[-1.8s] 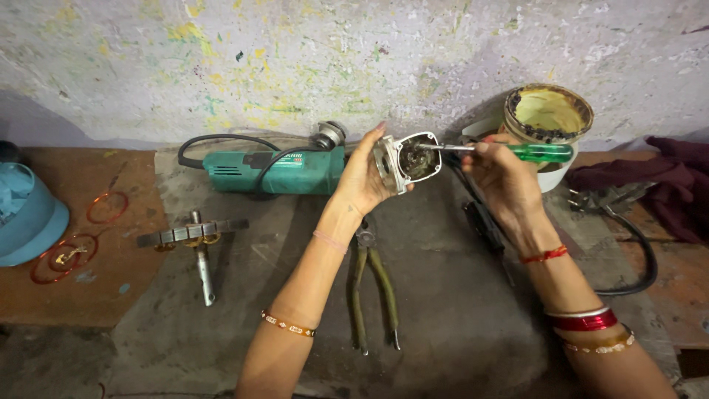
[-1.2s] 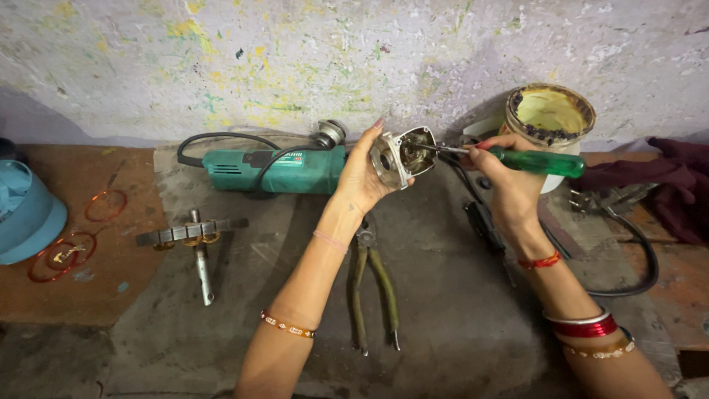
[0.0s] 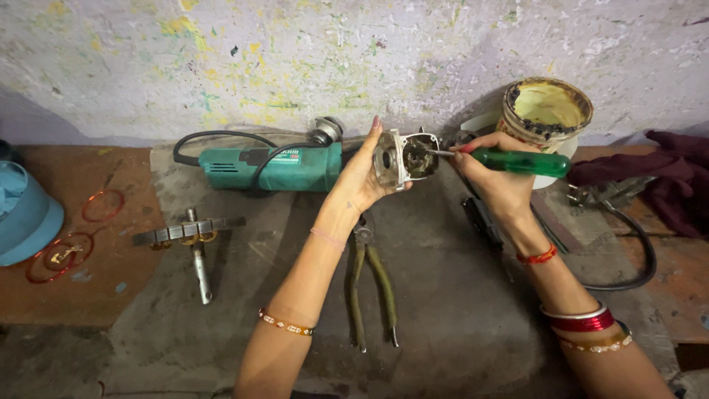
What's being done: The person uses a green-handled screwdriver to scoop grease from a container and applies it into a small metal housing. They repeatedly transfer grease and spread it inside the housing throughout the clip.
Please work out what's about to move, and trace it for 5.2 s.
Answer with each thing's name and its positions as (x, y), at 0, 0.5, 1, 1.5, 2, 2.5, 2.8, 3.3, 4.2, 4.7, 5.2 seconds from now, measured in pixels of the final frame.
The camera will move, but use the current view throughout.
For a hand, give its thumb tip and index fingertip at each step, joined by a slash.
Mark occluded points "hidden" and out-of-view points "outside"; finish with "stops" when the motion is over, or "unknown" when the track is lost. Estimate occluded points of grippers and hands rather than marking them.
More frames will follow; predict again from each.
green-handled screwdriver: (501, 160) (503, 162) (570, 134) (512, 151) (529, 151) (613, 141) (604, 138) (499, 169) (576, 145) (567, 151) (574, 146)
right hand: (459, 153)/(464, 149) (461, 155)/(466, 150) (534, 121)/(542, 117) (514, 146)/(511, 136) (517, 134)/(524, 132) (585, 125)/(605, 124) (578, 120)/(600, 122) (501, 150)/(499, 149) (551, 119)/(570, 118) (541, 120)/(572, 107) (540, 121)/(562, 120)

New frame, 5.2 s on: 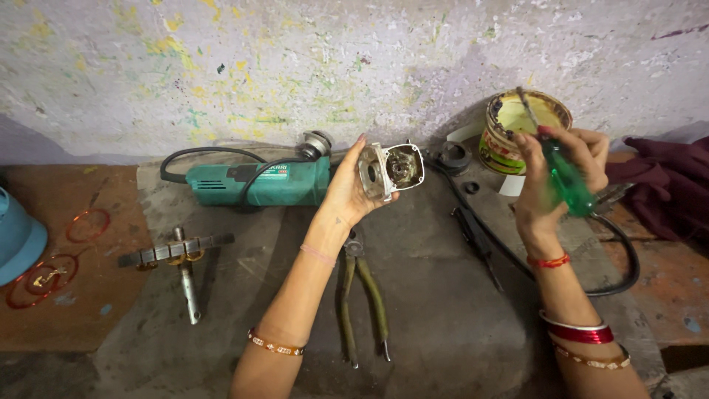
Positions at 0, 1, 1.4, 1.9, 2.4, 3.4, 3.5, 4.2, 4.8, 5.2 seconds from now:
green-handled screwdriver: (553, 156) (549, 148) (492, 168) (476, 175) (469, 177) (479, 179) (485, 183) (475, 192) (469, 184) (475, 173)
right hand: (520, 134)/(541, 132) (527, 130)/(542, 130) (483, 156)/(490, 155) (472, 179)/(470, 169) (465, 182)/(463, 175) (470, 173)/(470, 167) (472, 167)/(475, 161) (447, 181)/(459, 175) (444, 173)/(451, 169) (455, 165)/(460, 158)

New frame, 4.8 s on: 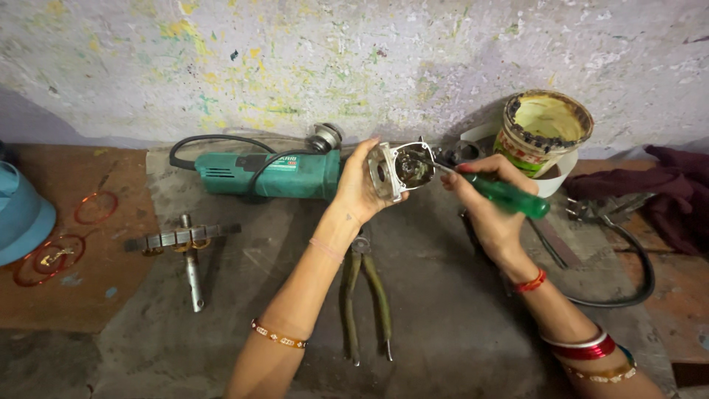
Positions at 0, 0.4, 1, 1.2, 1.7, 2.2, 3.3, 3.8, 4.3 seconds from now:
green-handled screwdriver: (483, 186) (490, 175) (467, 196) (466, 196) (469, 198) (482, 187) (490, 179) (491, 182) (489, 177)
left hand: (374, 138)/(392, 149) (368, 137)/(390, 148) (366, 135)/(391, 142) (371, 137)/(396, 144) (367, 140)/(394, 144) (376, 144)/(408, 149) (379, 143)/(408, 149) (377, 135)/(405, 151) (370, 140)/(397, 146)
right hand: (458, 173)/(465, 170) (469, 166)/(475, 159) (443, 181)/(456, 176) (443, 180)/(455, 175) (446, 181)/(458, 177) (454, 174)/(465, 169) (466, 170)/(473, 165) (467, 170)/(474, 165) (470, 165)/(474, 160)

